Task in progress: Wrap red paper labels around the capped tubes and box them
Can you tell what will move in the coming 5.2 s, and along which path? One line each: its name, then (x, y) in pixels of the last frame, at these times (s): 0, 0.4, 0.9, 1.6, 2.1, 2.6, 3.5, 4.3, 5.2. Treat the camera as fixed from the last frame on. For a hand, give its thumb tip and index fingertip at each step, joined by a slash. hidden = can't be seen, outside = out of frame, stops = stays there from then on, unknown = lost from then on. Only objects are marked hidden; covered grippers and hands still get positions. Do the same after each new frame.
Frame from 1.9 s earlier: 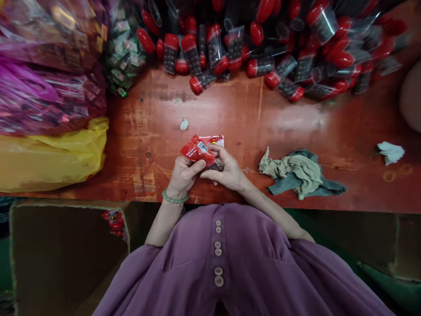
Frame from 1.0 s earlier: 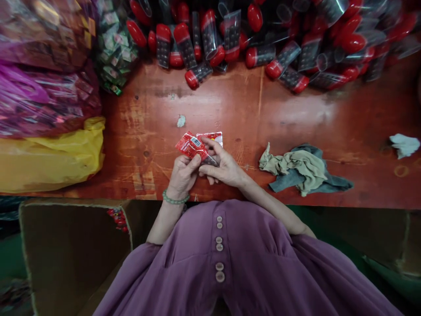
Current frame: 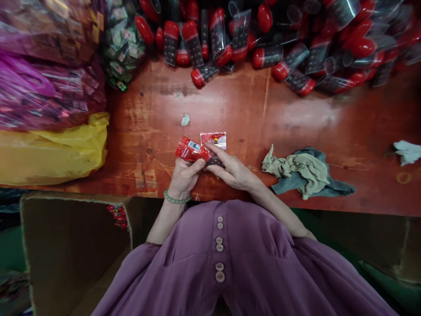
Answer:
red printed label sleeve: (191, 150) (191, 150) (187, 151) (178, 157) (178, 159) (177, 158) (188, 161) (192, 143) (189, 139)
clear tube with red cap: (210, 159) (209, 158) (206, 159) (204, 162) (203, 160) (201, 159) (210, 161) (204, 161) (203, 156)
left hand: (205, 159)/(203, 156) (208, 157)/(201, 150) (199, 156)/(197, 153) (193, 158)/(197, 152) (193, 156)/(192, 150) (192, 156)/(193, 151) (205, 162)/(207, 152) (201, 158)/(202, 149) (188, 146)/(193, 148)
right hand: (208, 168)/(201, 144) (206, 168)/(199, 143) (203, 169)/(196, 144) (203, 169)/(199, 155) (205, 167)/(199, 157) (204, 166)/(199, 157) (208, 165)/(205, 160) (207, 159)/(198, 158) (200, 162)/(197, 143)

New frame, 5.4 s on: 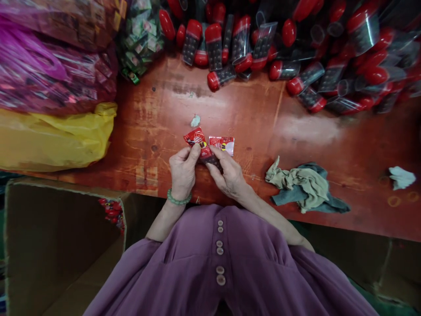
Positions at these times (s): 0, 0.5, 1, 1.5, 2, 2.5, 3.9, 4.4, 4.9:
red printed label sleeve: (198, 142) (194, 143) (191, 148) (187, 150) (188, 154) (193, 152) (205, 159) (210, 162) (207, 163)
clear tube with red cap: (210, 159) (209, 158) (207, 162) (208, 161) (205, 164) (208, 162) (218, 172) (224, 175) (225, 174)
left hand: (198, 145)/(202, 153) (197, 146)/(202, 154) (205, 153)/(207, 150) (205, 156)/(204, 151) (200, 160)/(203, 148) (205, 160)/(207, 158) (212, 163)/(210, 170) (221, 175)/(215, 169) (222, 174)/(217, 175)
right hand: (208, 166)/(205, 147) (210, 163)/(204, 144) (208, 165)/(205, 158) (206, 168)/(205, 161) (206, 167)/(202, 167) (207, 166)/(203, 164) (208, 179)/(205, 172) (214, 184)/(210, 178) (217, 181)/(213, 178)

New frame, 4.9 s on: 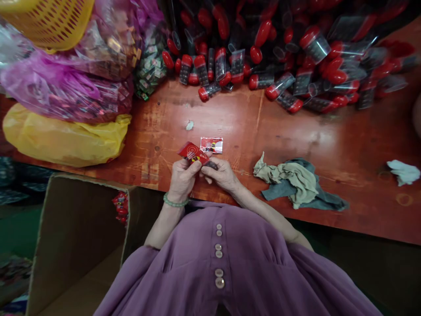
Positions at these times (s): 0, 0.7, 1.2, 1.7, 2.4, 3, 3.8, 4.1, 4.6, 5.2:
red printed label sleeve: (193, 154) (186, 157) (187, 153) (187, 154) (186, 148) (184, 148) (193, 143) (193, 141) (196, 139) (192, 142)
clear tube with red cap: (209, 163) (203, 164) (202, 162) (202, 163) (198, 160) (197, 158) (202, 155) stops
left hand: (203, 161)/(203, 165) (200, 162)/(201, 156) (196, 161)/(201, 158) (199, 163)/(201, 156) (195, 155)/(195, 152) (193, 154)/(196, 149) (192, 159)/(192, 151) (193, 157)/(193, 152) (190, 156)/(194, 152) (193, 161)/(197, 158)
right hand: (200, 168)/(201, 170) (195, 169)/(197, 167) (195, 166)/(195, 169) (194, 170)/(197, 167) (191, 165)/(195, 162) (191, 165)/(190, 158) (194, 161)/(197, 159) (193, 161)/(197, 158) (192, 162)/(196, 161) (195, 159)/(197, 158)

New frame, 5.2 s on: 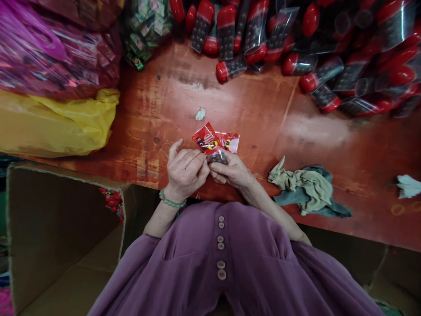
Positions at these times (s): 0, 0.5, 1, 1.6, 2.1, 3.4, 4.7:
red printed label sleeve: (207, 140) (203, 144) (203, 147) (202, 153) (201, 146) (210, 130) (202, 141)
left hand: (205, 163)/(211, 161) (205, 157)/(208, 147) (212, 159)/(213, 155) (219, 161)/(219, 157) (212, 152)/(219, 155) (203, 150)/(207, 151) (217, 153)/(227, 148)
right hand: (211, 164)/(210, 160) (206, 169)/(207, 162) (206, 170)/(209, 163) (203, 171)/(201, 159) (211, 166)/(209, 166) (216, 156)/(208, 154) (214, 161)/(211, 160)

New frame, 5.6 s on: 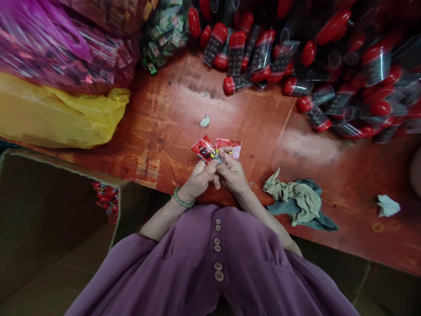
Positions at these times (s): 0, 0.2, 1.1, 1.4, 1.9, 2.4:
red printed label sleeve: (206, 149) (200, 156) (196, 171) (191, 186) hidden hidden
clear tube with red cap: (216, 158) (208, 164) (194, 167) (191, 181) hidden hidden
right hand: (216, 166)/(208, 160) (207, 172)/(212, 170) (211, 175)/(217, 163) (189, 183)/(181, 176) (174, 193)/(168, 180) (284, 180)/(283, 169)

